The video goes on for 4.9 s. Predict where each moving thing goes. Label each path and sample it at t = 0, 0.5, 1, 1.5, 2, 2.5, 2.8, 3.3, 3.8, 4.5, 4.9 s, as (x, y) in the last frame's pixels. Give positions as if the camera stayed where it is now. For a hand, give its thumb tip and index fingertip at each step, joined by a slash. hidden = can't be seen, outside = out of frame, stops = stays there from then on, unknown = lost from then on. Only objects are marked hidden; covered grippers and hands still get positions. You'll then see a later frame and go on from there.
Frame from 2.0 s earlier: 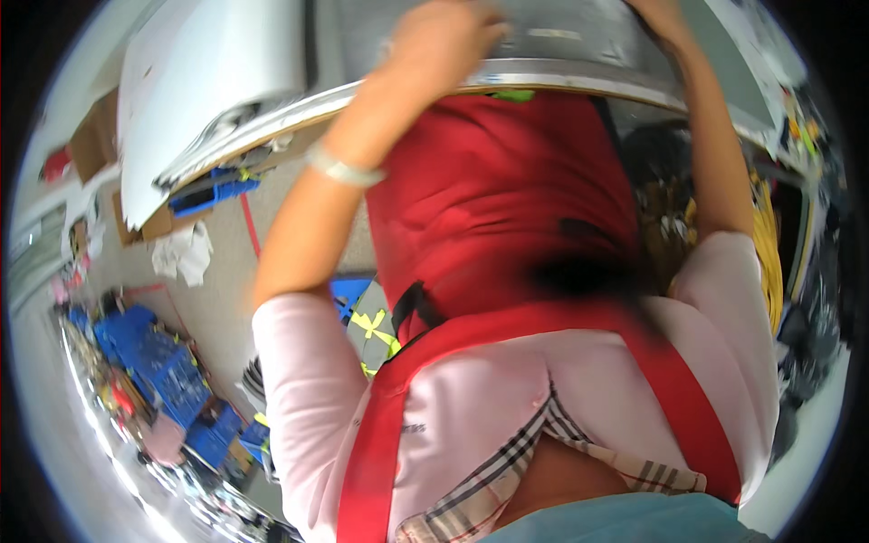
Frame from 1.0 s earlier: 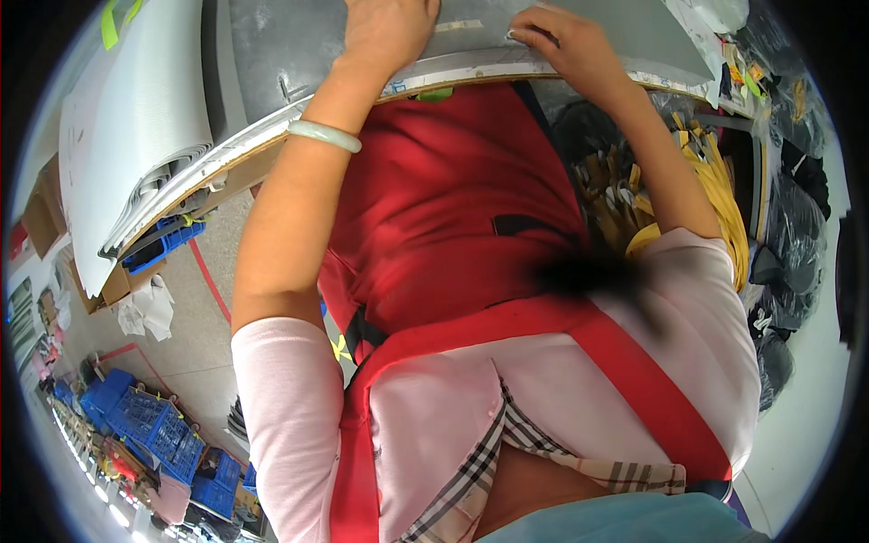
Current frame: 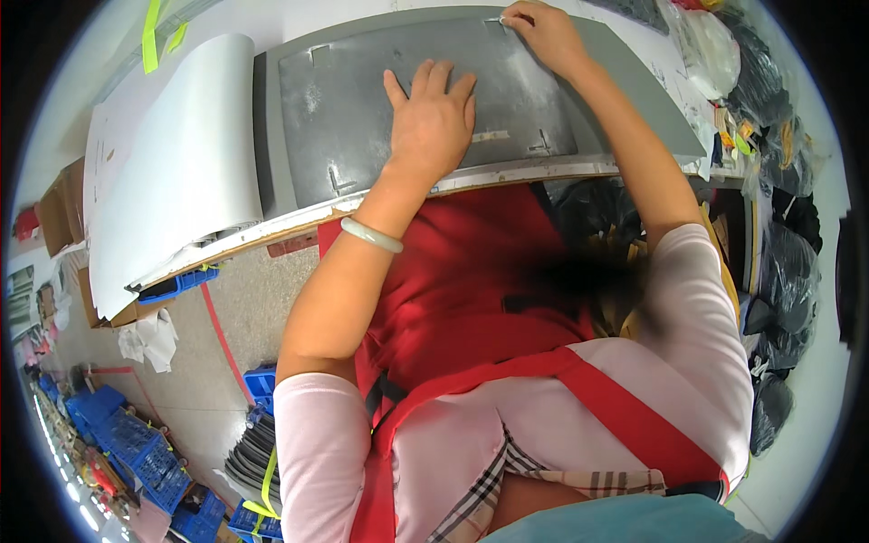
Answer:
small white chalk piece: (504, 19) (507, 10) (439, 9) (323, 44) (334, 45) (354, 159) (359, 174) (345, 177) (548, 54) hidden hidden
left hand: (468, 99)/(468, 75) (468, 98)/(467, 75) (473, 97)/(470, 74) (483, 99)/(470, 66) (485, 98)/(472, 65) (482, 95)/(475, 73) (480, 88)/(475, 72) (480, 87)/(471, 71) (468, 91)/(463, 76) (400, 175)/(393, 139) (395, 171)/(381, 149)
right hand: (505, 18)/(510, 19) (505, 14)/(510, 17) (441, 8)/(444, 12) (322, 39)/(327, 36) (326, 37)/(331, 37) (349, 146)/(358, 123) (359, 154)/(369, 112) (349, 176)/(353, 159) (547, 50)/(549, 45) (527, 36)/(520, 35) (525, 39)/(520, 38)

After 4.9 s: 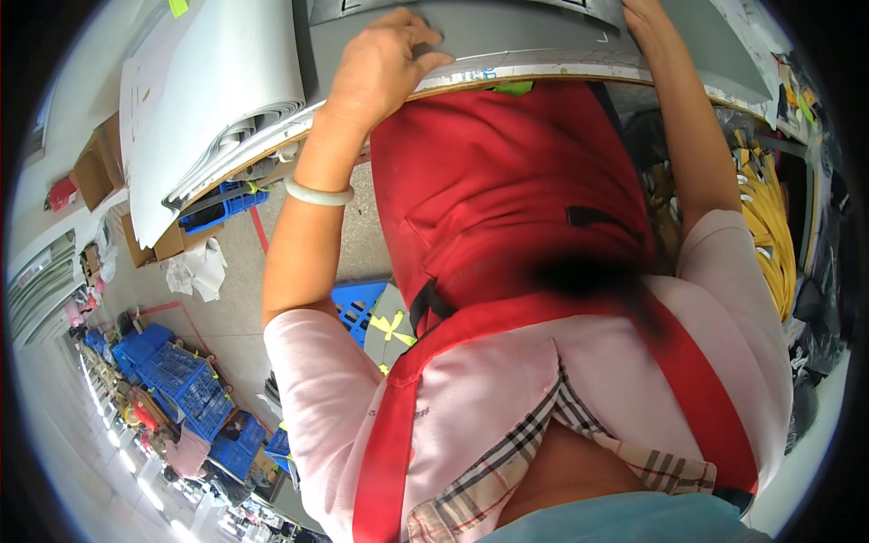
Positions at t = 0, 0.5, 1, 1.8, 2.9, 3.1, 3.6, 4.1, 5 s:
grey slotted template board: (468, 3) (372, 6) (363, 7) (374, 5) outside outside outside outside (494, 1)
grey fabric sheet with white back: (502, 30) (502, 30) (502, 30) (502, 30) (502, 30) (502, 30) outside (228, 61) (222, 67)
left hand: (448, 57)/(433, 37) (442, 58)/(428, 39) (439, 56)/(431, 40) (443, 65)/(438, 40) (430, 57)/(425, 43) (441, 60)/(444, 40) outside (124, 131)/(127, 133) (478, 53)/(473, 29)

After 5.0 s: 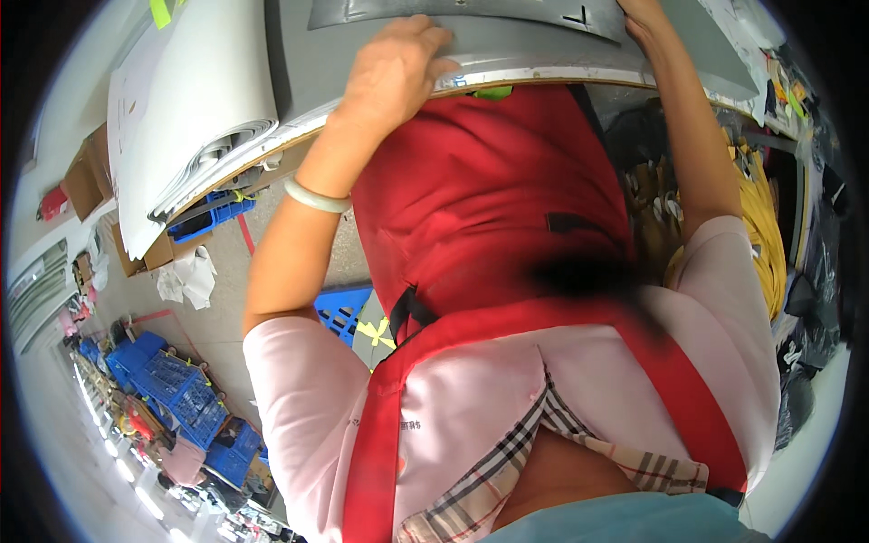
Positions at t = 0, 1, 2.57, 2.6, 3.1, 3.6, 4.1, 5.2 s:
grey slotted template board: (468, 5) outside (437, 7) (438, 7) (436, 5) (486, 16) (463, 7) (463, 7)
small white chalk piece: hidden hidden hidden hidden hidden hidden (577, 19) (580, 41)
left hand: (451, 59)/(446, 35) (411, 38)/(405, 26) (387, 82)/(376, 66) (388, 82)/(377, 66) (386, 82)/(376, 66) (476, 32)/(473, 33) outside outside
right hand: outside outside outside outside outside outside (585, 23)/(582, 17) (586, 37)/(590, 36)

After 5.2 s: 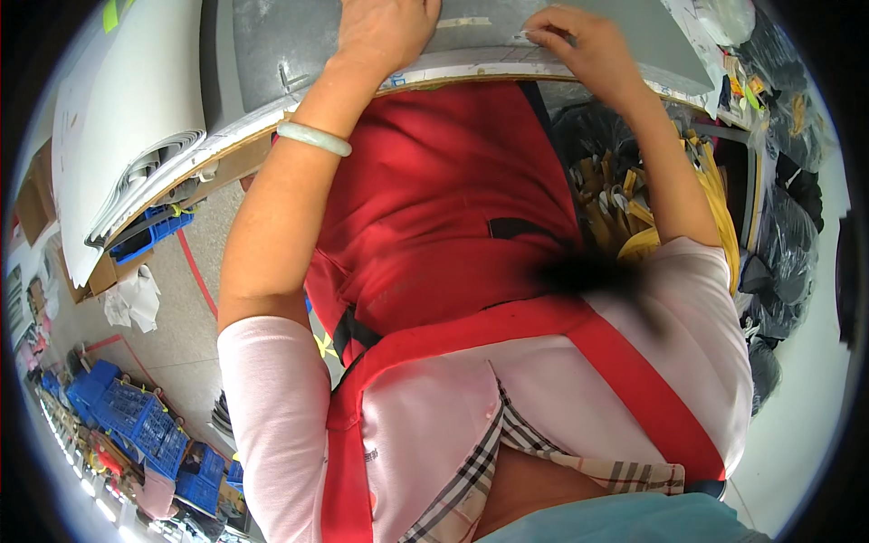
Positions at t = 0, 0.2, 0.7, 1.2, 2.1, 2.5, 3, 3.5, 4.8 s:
small white chalk piece: (527, 35) (526, 35) (533, 25) outside outside outside outside outside (333, 6)
right hand: (534, 31)/(538, 31) (533, 33)/(536, 30) (536, 26)/(544, 29) outside outside outside outside outside (343, 5)/outside

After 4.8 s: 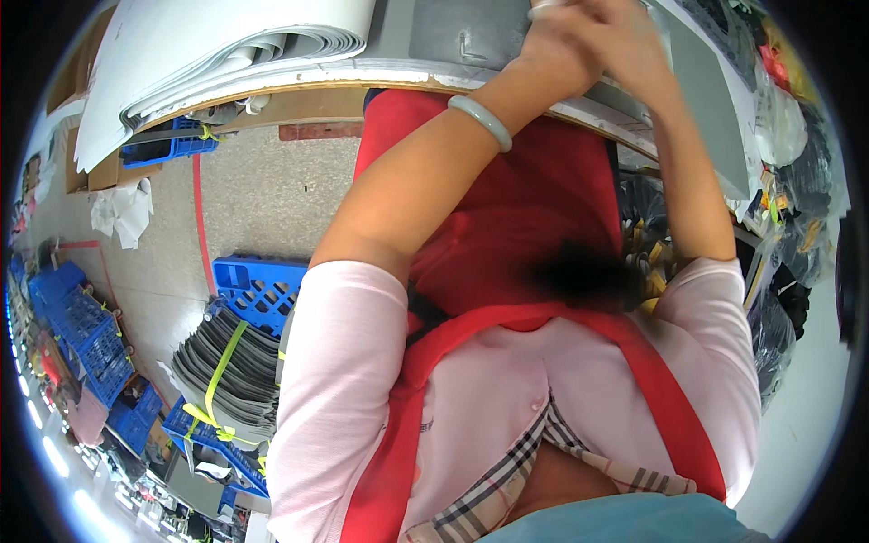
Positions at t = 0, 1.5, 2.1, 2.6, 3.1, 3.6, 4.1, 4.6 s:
grey slotted template board: (523, 16) (547, 9) (653, 19) (607, 8) (557, 38) (544, 46) (546, 48) (554, 32)
grey fabric sheet with white back: (706, 109) (604, 88) outside (239, 0) outside stops
left hand: (610, 48)/(609, 21) (577, 86)/(597, 77) outside (131, 79)/(123, 104) (477, 42)/(471, 23) (479, 65)/(474, 40) (471, 62)/(472, 46) (470, 65)/(467, 49)
right hand: (547, 18)/(547, 6) (673, 37)/(671, 34) (778, 127)/(770, 109) (734, 88)/(726, 73) (669, 52)/(670, 55) (666, 51)/(667, 54) (664, 51)/(664, 53) (658, 48)/(658, 50)

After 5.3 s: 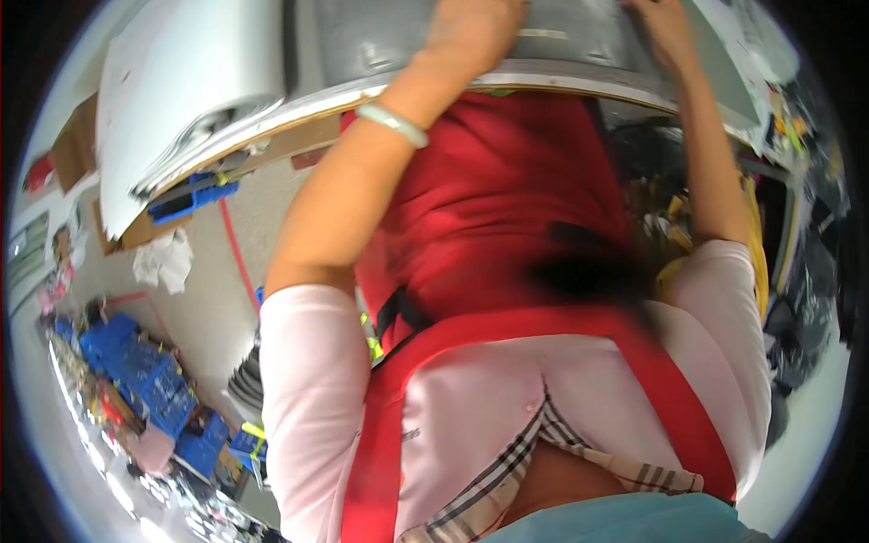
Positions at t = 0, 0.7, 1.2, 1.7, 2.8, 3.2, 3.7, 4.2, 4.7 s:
small white chalk piece: hidden (597, 52) (599, 28) outside outside outside outside stops
left hand: (518, 7)/(514, 5) (513, 3)/outside (513, 4)/outside (514, 13)/outside (523, 15)/outside (528, 18)/outside (534, 13)/outside (533, 9)/outside (536, 14)/outside
right hand: outside (599, 50)/(604, 48) (604, 27)/(609, 34) outside outside outside outside outside outside

